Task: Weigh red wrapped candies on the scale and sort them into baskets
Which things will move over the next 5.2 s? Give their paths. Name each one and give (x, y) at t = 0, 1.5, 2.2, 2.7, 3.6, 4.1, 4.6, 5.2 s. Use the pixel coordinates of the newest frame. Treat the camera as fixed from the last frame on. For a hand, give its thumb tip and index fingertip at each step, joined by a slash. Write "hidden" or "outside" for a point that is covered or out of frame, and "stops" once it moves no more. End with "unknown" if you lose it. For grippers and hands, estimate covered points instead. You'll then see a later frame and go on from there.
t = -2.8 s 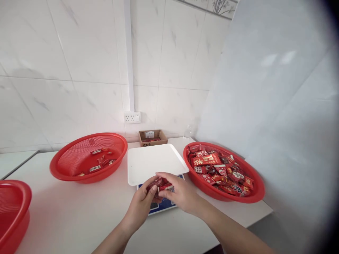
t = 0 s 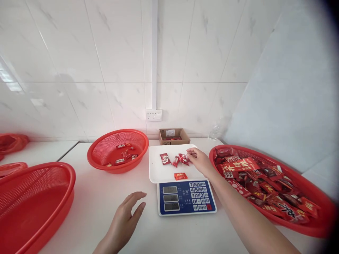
red plastic basket: (32, 205) (32, 205) (32, 205) (32, 205) (32, 205) (32, 205) (32, 205) (74, 165)
red plastic basket: (118, 150) (118, 150) (118, 150) (118, 150) (118, 150) (118, 150) (121, 158) (95, 191)
small red wrapped candy: hidden hidden (270, 180) (188, 166) stops
left hand: (143, 201)/(147, 196) (143, 204)/(143, 196) (147, 204)/(148, 197) (151, 206)/(155, 201) (140, 207)/(144, 203) (153, 201)/(156, 193) (121, 168)/(120, 167) unknown
right hand: (188, 154)/(186, 152) (233, 172)/(226, 164) (268, 183)/(265, 173) (191, 167)/(188, 155) (210, 175)/(209, 165) (235, 194)/(237, 189) (238, 199)/(238, 188) (237, 198)/(237, 190)

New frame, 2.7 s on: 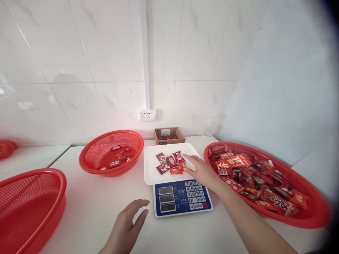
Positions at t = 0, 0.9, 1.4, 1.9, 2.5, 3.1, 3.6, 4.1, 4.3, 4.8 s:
red plastic basket: (28, 208) (28, 208) (28, 208) (28, 208) (65, 170) (77, 158) (104, 155) (109, 166) stops
red plastic basket: (112, 152) (112, 152) (112, 152) (112, 161) (85, 198) (48, 246) outside stops
left hand: (145, 210)/(150, 204) (134, 212)/(139, 206) (147, 204)/(151, 196) (114, 172)/(113, 171) unknown
right hand: (186, 167)/(182, 155) (205, 174)/(203, 164) (229, 191)/(231, 186) (232, 196)/(232, 185) stops

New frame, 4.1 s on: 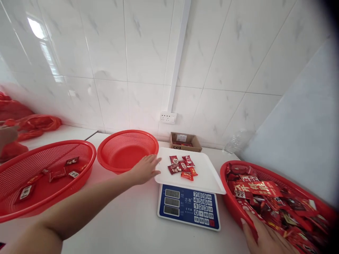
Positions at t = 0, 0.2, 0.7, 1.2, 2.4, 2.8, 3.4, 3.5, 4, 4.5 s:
pair of red wrapped candies: (174, 162) (175, 160) (173, 163) (130, 162) hidden hidden hidden hidden hidden hidden
handful of red wrapped candies: (186, 167) (186, 167) (186, 167) (186, 167) hidden (127, 166) stops
handful of red wrapped candies: hidden hidden hidden hidden hidden hidden (313, 224) (321, 214) (201, 165) (193, 161)
left hand: (161, 171)/(162, 158) (186, 174)/(183, 158) (180, 162)/(178, 159) (180, 171)/(181, 154) unknown

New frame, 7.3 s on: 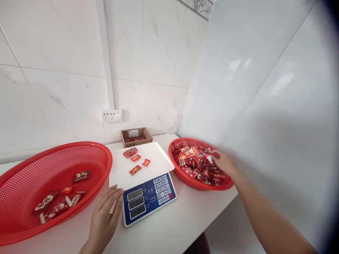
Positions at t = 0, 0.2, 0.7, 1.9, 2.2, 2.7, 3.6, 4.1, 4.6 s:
large red candy packet: hidden hidden hidden (161, 163) (141, 174) (141, 174) (146, 169) (148, 169) (186, 159)
dark red wrapped candy: hidden hidden hidden hidden (157, 158) (154, 157) (149, 156) stops
right hand: (213, 156)/(210, 152) (214, 153)/(211, 152) (202, 157)/(205, 152) (171, 162)/(166, 158) (147, 161)/(147, 155) (124, 165)/(127, 153) (145, 175)/(142, 164) (149, 174)/(146, 166) (185, 161)/(182, 155)

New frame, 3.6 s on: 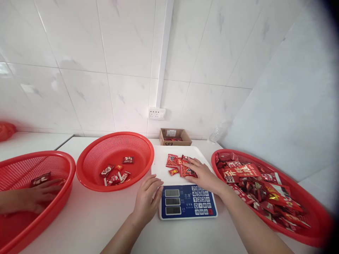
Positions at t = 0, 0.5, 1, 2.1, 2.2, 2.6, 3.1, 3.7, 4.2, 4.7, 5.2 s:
large red candy packet: (188, 171) (192, 172) (242, 176) hidden hidden hidden hidden hidden hidden hidden hidden
dark red wrapped candy: hidden hidden hidden (231, 152) (219, 156) (187, 174) (185, 171) (185, 171) (185, 171) (185, 171) (181, 172)
small red wrapped candy: hidden hidden hidden hidden hidden hidden hidden hidden (232, 170) (196, 166) hidden
right hand: (185, 177)/(182, 164) (191, 177)/(187, 167) (239, 177)/(235, 169) (235, 151)/(229, 151) (222, 153)/(218, 154) (184, 164)/(183, 156) (206, 153)/(204, 144) (238, 173)/(234, 167) (230, 169)/(233, 172) (196, 164)/(194, 161) (171, 165)/(171, 156)

